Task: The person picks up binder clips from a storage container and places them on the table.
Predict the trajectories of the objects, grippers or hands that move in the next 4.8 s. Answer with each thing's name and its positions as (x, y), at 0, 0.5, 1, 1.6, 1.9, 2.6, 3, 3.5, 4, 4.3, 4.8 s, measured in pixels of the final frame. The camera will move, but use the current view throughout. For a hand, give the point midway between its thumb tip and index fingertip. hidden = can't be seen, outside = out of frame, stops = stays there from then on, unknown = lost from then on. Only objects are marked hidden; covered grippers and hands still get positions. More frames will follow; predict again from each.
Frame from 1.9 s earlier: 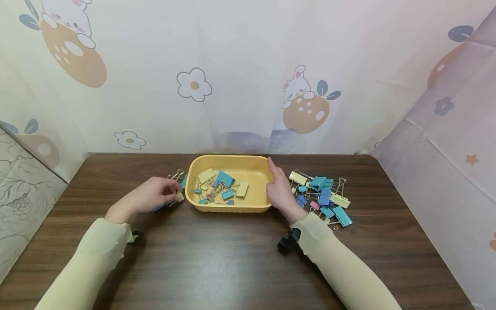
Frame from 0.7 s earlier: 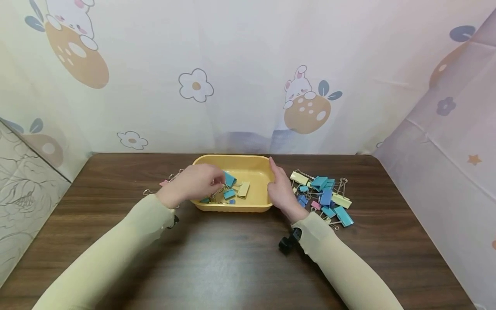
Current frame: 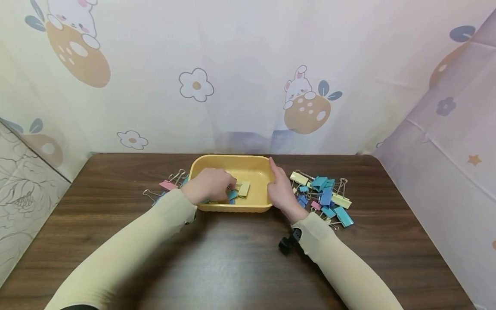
medium teal binder clip: (233, 195) (231, 193) (229, 192) (196, 175) (176, 182) (177, 209) stops
left hand: (238, 198) (239, 200) (236, 195) (205, 178) (185, 185) (182, 212) (184, 196) (220, 191) (244, 201) (238, 201) (237, 202)

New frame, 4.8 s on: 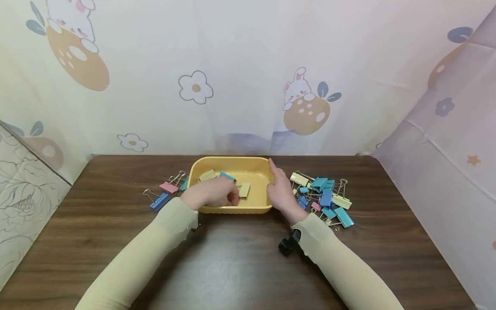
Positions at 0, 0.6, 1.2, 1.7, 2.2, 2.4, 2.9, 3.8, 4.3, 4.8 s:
small blue binder clip: hidden (228, 193) (195, 201) (165, 208) stops
left hand: (237, 203) (236, 197) (188, 191) (175, 208) (175, 200) (181, 193) (212, 193) (223, 199) (221, 190) (218, 175)

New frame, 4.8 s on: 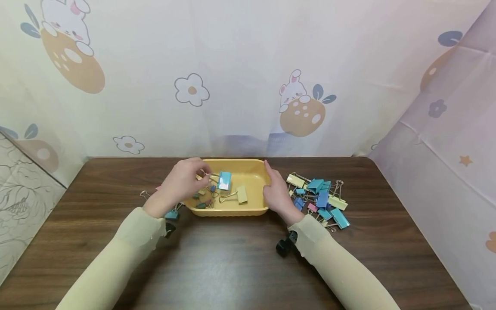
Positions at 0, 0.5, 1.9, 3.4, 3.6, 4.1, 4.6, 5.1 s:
large teal binder clip: (225, 181) (191, 176) (160, 199) (151, 195) stops
large yellow binder clip: (242, 195) (242, 195) (242, 195) (242, 195) (242, 198) (241, 198) (229, 184) (190, 189)
left hand: (215, 177) (185, 163) (159, 171) (252, 202) (250, 201) (246, 199) (239, 189) (201, 192)

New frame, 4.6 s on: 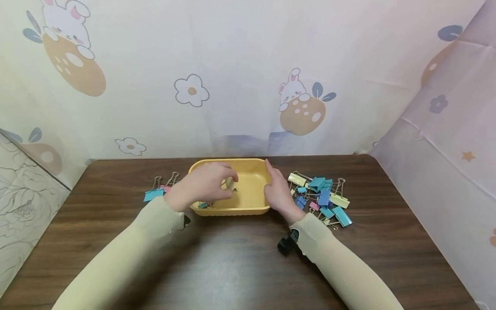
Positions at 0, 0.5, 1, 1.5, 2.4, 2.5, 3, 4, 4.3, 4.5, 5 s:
large yellow binder clip: (229, 183) (191, 189) (171, 197) (170, 197) hidden hidden hidden hidden (172, 200) stops
medium yellow binder clip: (208, 197) (208, 197) (208, 197) (208, 197) (208, 197) hidden hidden (206, 195) (187, 194) (169, 195) (161, 205)
left hand: (240, 189) (202, 192) (181, 199) (180, 199) (208, 195) (213, 198) (218, 203) (211, 193) (190, 193) (177, 195) (166, 201)

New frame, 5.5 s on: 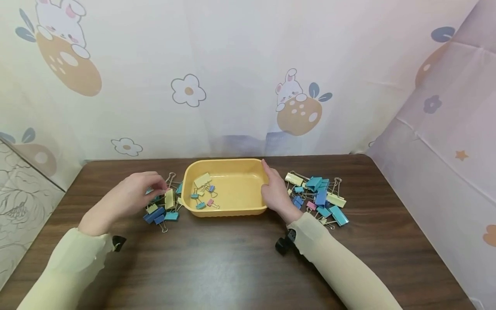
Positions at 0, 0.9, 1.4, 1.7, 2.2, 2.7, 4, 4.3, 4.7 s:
small teal binder clip: (201, 206) hidden hidden hidden hidden (186, 206) (160, 204) stops
left hand: (171, 194) (214, 207) (214, 210) (211, 211) (206, 210) (199, 216) (169, 200) (172, 196) (190, 191)

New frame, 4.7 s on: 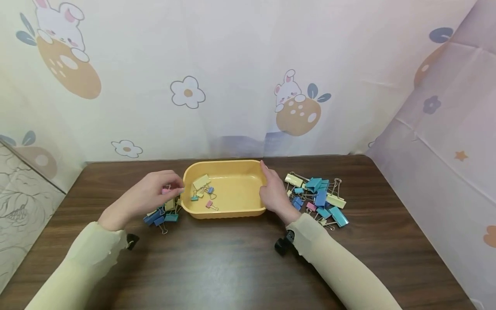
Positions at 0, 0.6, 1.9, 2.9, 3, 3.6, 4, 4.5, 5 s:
small pink binder clip: (209, 204) hidden hidden hidden hidden (159, 196) hidden hidden hidden
left hand: (189, 193) (218, 205) (216, 207) (179, 192) (177, 192) (166, 199) (180, 185) (210, 182) (211, 185)

